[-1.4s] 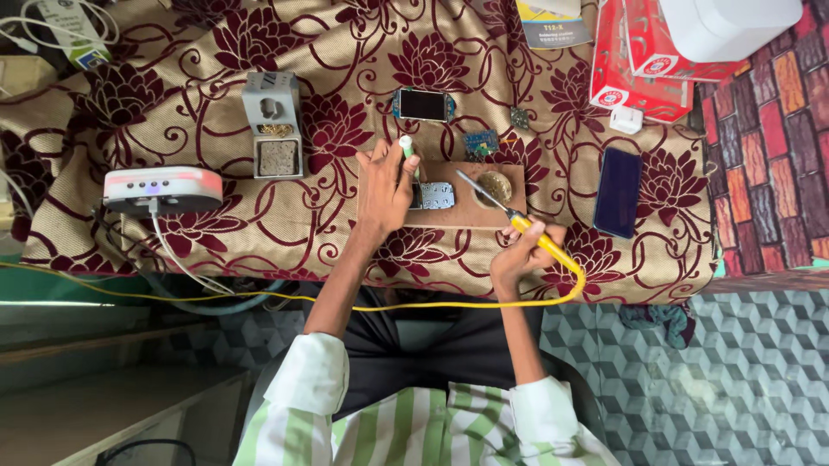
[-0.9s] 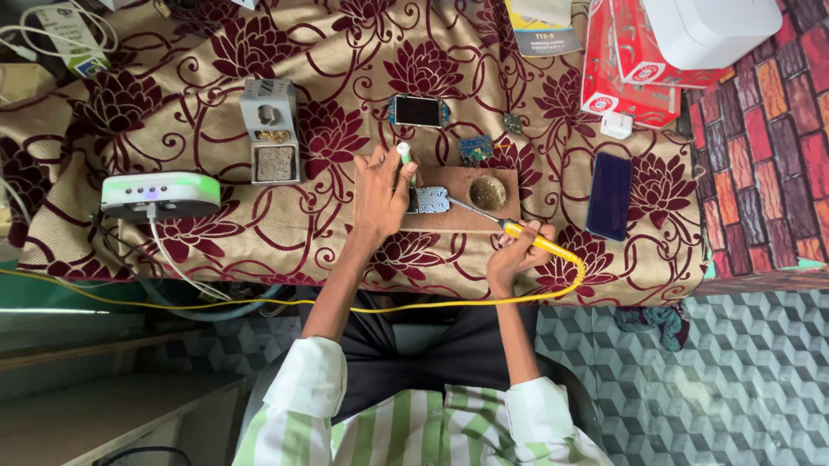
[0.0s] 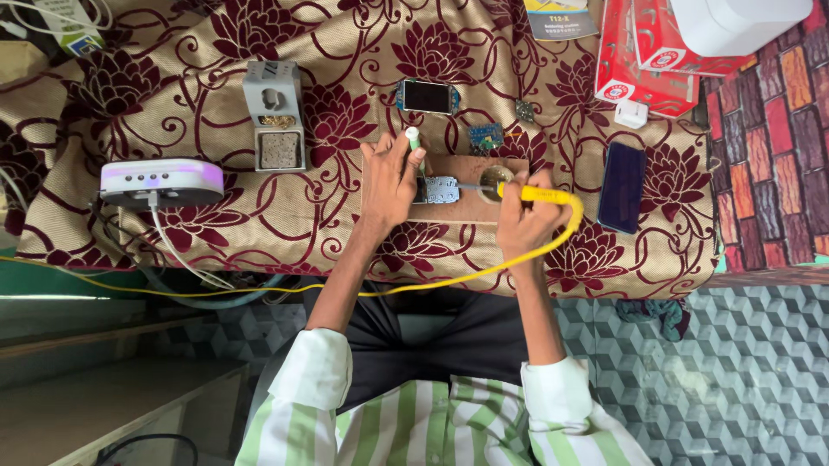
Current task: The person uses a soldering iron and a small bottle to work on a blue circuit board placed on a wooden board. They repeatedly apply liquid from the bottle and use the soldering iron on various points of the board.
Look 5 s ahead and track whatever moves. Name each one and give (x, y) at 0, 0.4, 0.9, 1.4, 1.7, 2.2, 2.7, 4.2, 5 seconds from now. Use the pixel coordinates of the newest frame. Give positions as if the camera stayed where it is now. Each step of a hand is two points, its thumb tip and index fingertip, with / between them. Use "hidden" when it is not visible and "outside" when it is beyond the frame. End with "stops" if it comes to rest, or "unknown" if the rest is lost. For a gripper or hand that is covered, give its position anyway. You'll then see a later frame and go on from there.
yellow soldering iron: (513, 192) (504, 163) (518, 203) (534, 218) (525, 219) (520, 218) (516, 208) (555, 224) (560, 229)
right hand: (515, 180)/(521, 203) (507, 143)/(516, 159) (525, 188)/(526, 209) (562, 217)/(550, 224) (550, 213)/(539, 221) (546, 212)/(533, 224) (530, 192)/(526, 219) (578, 223)/(569, 229) (592, 236)/(566, 237)

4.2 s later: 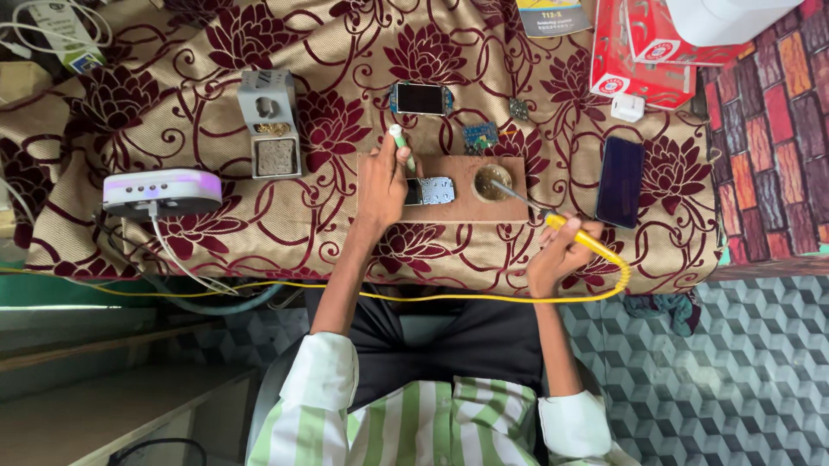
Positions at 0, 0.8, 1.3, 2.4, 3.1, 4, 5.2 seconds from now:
yellow soldering iron: (554, 221) (560, 226) (519, 225) (510, 184) (497, 173) stops
small green bottle with white cap: (402, 142) (403, 143) (405, 142) (405, 140) (406, 141) (407, 140) (404, 204)
left hand: (409, 143)/(409, 150) (403, 144)/(408, 152) (406, 142)/(408, 148) (408, 145)/(412, 150) (408, 146)/(410, 145) (412, 142)/(406, 145) (385, 207)/(411, 194)
right hand: (577, 220)/(569, 226) (591, 233)/(566, 234) (546, 226)/(530, 226) (518, 175)/(519, 197) (492, 155)/(507, 178) (487, 155)/(511, 167) (492, 157)/(504, 167)

